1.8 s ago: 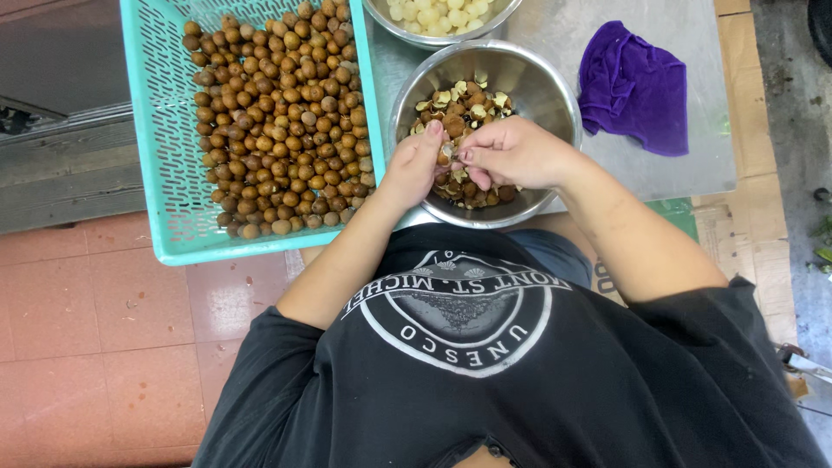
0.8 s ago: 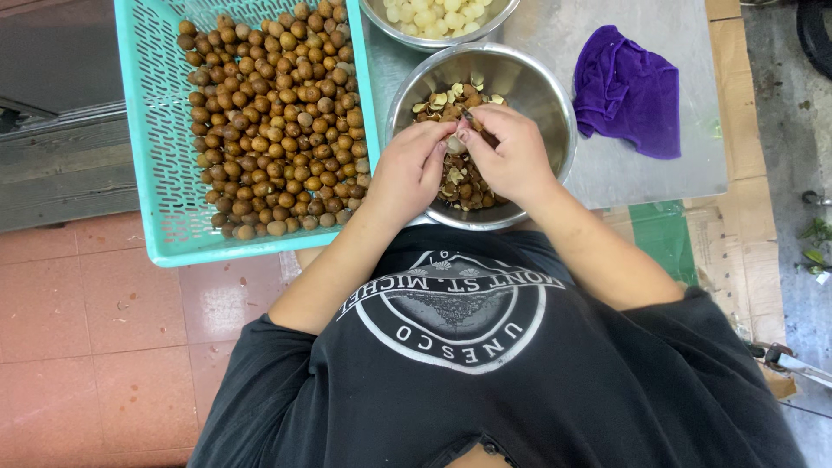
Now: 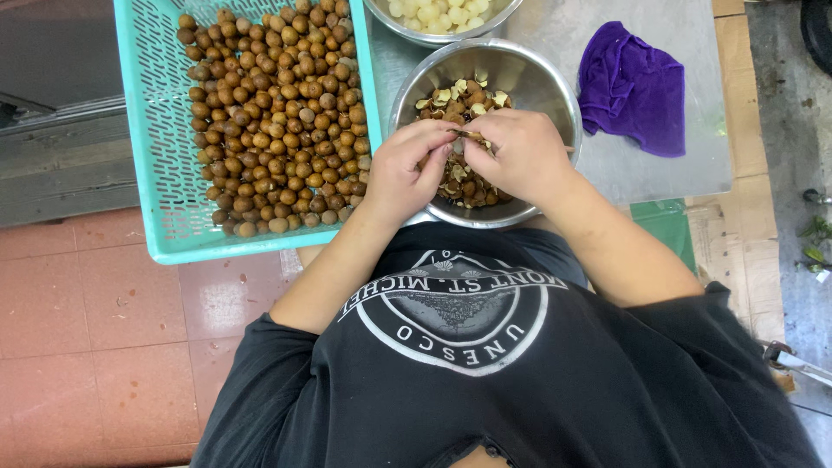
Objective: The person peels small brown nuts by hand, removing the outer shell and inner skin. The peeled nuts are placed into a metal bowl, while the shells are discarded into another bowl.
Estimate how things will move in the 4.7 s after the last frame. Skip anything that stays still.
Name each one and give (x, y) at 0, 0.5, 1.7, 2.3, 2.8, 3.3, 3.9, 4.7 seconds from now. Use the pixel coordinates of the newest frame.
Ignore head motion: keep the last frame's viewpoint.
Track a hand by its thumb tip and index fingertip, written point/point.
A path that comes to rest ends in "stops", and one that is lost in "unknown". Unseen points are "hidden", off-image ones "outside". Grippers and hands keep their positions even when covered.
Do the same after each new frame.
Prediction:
purple cloth: (633, 88) (633, 88) (633, 88) (633, 88) (633, 88) (633, 88) (606, 145) (617, 132)
thin wooden-handled pitting tool: (476, 138) (486, 127) (555, 156) (548, 160) hidden hidden (647, 163) (685, 166)
small round longan: (456, 146) (445, 127) (438, 134) (443, 137) (443, 121) (582, 30) hidden hidden
left hand: (446, 147)/(451, 135) (430, 129)/(438, 104) (431, 136)/(425, 112) (432, 139)/(436, 105) (420, 114)/(430, 91) (431, 160)/(437, 123) (637, 107)/(623, 89) (338, 198)/(348, 140)
right hand: (465, 144)/(467, 133) (476, 133)/(481, 135) (470, 151)/(436, 127) (464, 146)/(440, 123) (463, 134)/(454, 115) (575, 48)/outside (634, 139)/(640, 132) (677, 172)/(668, 166)

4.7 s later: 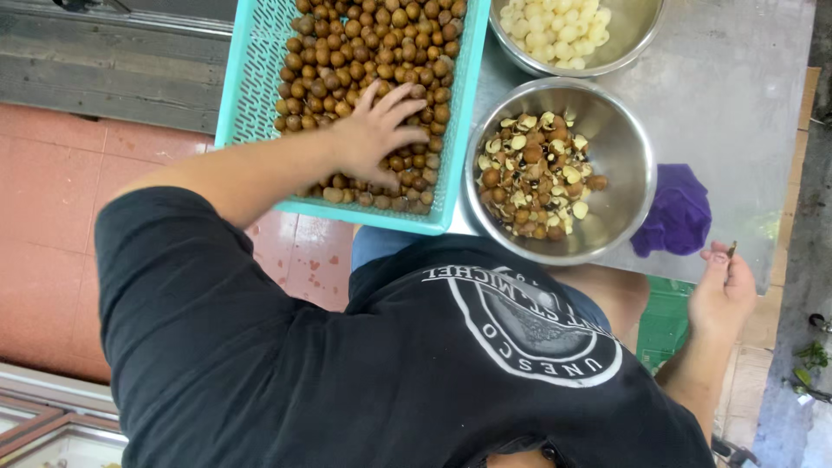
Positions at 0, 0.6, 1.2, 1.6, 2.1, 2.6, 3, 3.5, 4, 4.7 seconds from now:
thin wooden-handled pitting tool: (729, 256) hidden hidden (663, 225) (633, 218) (595, 186) (569, 163) (567, 159) (659, 244) (664, 235)
small round longan: hidden hidden (486, 114) (519, 150) (525, 146) (538, 168) (561, 140) (561, 146) (543, 157) (546, 161)
left hand: (396, 184)/(426, 133) (414, 82)/(411, 72) (479, 122)/(499, 108) (510, 149)/(525, 139) (527, 150)/(536, 143) (535, 163)/(549, 172) (549, 148)/(570, 127) (552, 157)/(566, 130) (541, 148)/(535, 158) (544, 145)/(543, 153)
right hand: (720, 259)/(712, 250) (671, 208)/(677, 184) (542, 185)/(530, 157) (547, 178)/(532, 138) (545, 171)/(538, 138) (588, 155)/(582, 132) (575, 180)/(571, 167) (574, 168)/(569, 157) (558, 177)/(572, 176) (564, 175)/(575, 176)

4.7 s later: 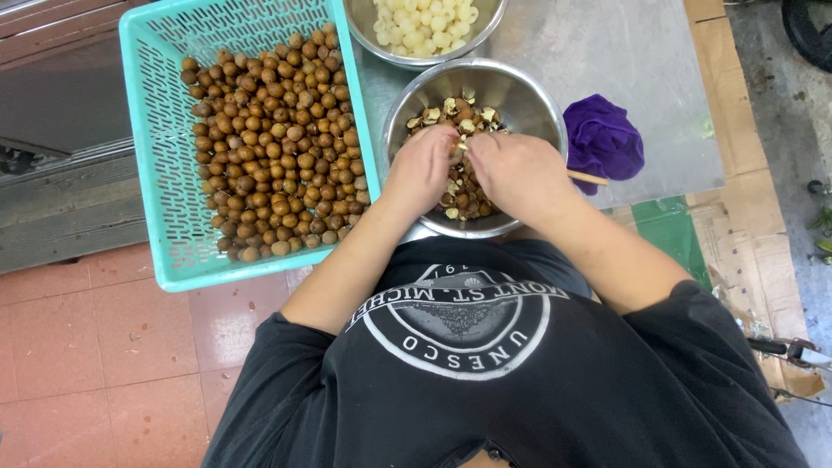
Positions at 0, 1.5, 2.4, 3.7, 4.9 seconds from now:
thin wooden-handled pitting tool: (576, 175) (555, 134) (473, 136) hidden (592, 158)
small round longan: (456, 146) (447, 138) (418, 110) hidden hidden
left hand: (446, 133)/(453, 139) (447, 143)/(448, 117) (409, 118)/(415, 97) (398, 133)/(403, 118) (425, 129)/(441, 113)
right hand: (469, 154)/(479, 152) (464, 140)/(459, 124) (460, 145)/(468, 132) (464, 25)/outside (471, 150)/(444, 112)

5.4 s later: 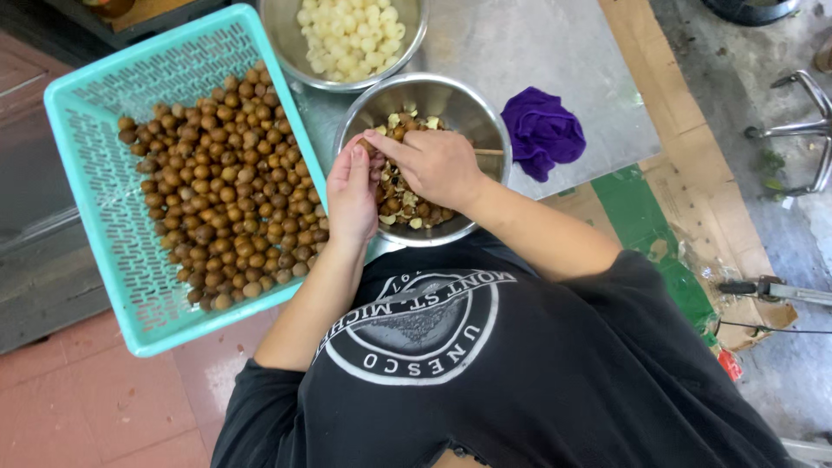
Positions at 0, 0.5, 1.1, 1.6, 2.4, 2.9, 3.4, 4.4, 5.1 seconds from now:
thin wooden-handled pitting tool: (484, 152) (436, 162) (383, 173) (381, 168) (377, 161) (486, 182) (491, 169) (495, 181) (482, 166)
small round longan: (368, 146) (409, 178) (375, 172) (383, 181) (356, 158) (370, 168) (367, 164) (372, 165) (371, 181)
left hand: (359, 151)/(369, 133) (398, 176)/(411, 171) (370, 174)/(382, 164) (371, 185)/(386, 167) (360, 170)/(353, 143) (359, 169)/(371, 162) (367, 167)/(364, 154) (365, 172)/(368, 155) (356, 169)/(372, 181)
right hand: (397, 161)/(365, 137) (414, 116)/(394, 99) (399, 177)/(366, 152) (401, 155)/(390, 126) (391, 170)/(386, 162) (383, 180)/(385, 172) (390, 172)/(396, 167) (390, 175)/(394, 169) (386, 184)/(387, 181)

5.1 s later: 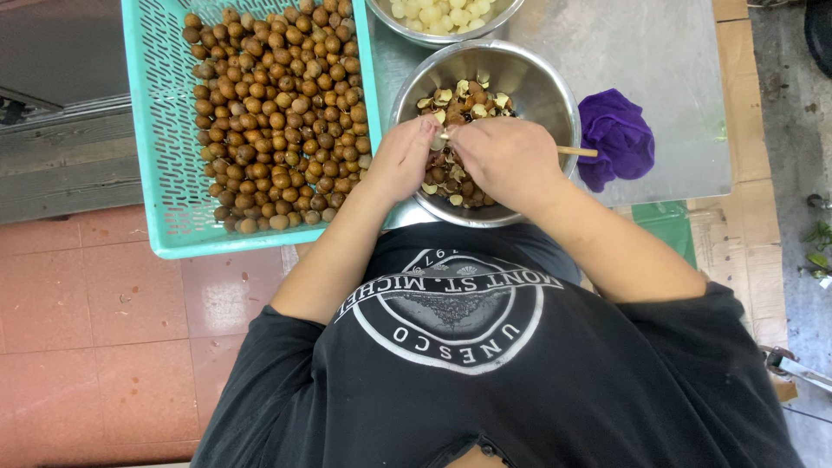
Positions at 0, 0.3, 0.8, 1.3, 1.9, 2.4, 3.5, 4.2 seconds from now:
thin wooden-handled pitting tool: (567, 149) (567, 158) (458, 136) (467, 117) (479, 88) (555, 156) hidden (605, 45)
small round longan: (437, 139) (442, 134) (443, 129) (440, 121) (443, 120) (440, 119) (441, 121) hidden
left hand: (427, 122)/(435, 140) (434, 116)/(425, 143) (434, 100)/(432, 148) (434, 138)/(442, 98) (431, 128)/(440, 106) (438, 126)/(434, 101) (426, 111)/(445, 112) (442, 155)/(428, 102)
right hand: (457, 145)/(459, 142) (456, 146)/(458, 138) (469, 135)/(468, 143) (459, 127)/(458, 112) (469, 109)/(468, 111) (465, 133)/(441, 94) (461, 117)/(433, 108) (522, 29)/(533, 12)

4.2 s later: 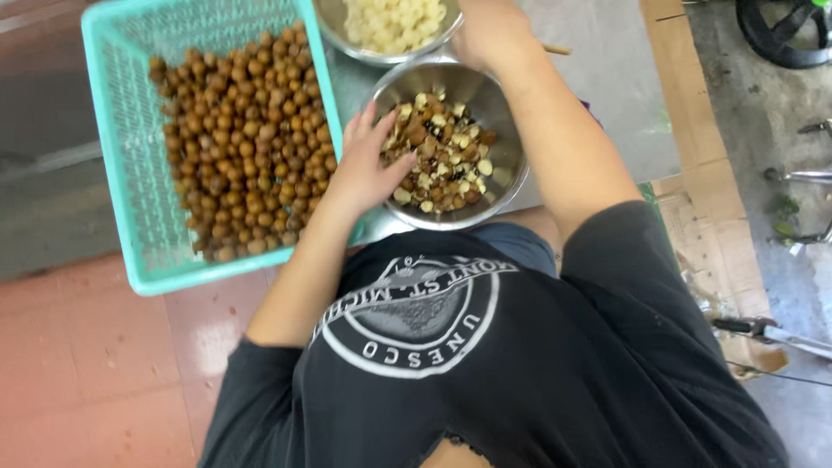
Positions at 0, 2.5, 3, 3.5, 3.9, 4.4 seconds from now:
thin wooden-handled pitting tool: (551, 48) (568, 114) (561, 150) (558, 162) (531, 140) hidden
left hand: (411, 164)/(392, 116) outside (232, 65)/(219, 42) (291, 152)/(279, 127) (254, 111)/(257, 101) (248, 47)/(259, 37)
right hand: (474, 40)/(482, 24) (542, 125)/(551, 101) (536, 157)/(543, 140) (535, 168)/(540, 146) (516, 141)/(512, 129) (516, 160)/(500, 150)

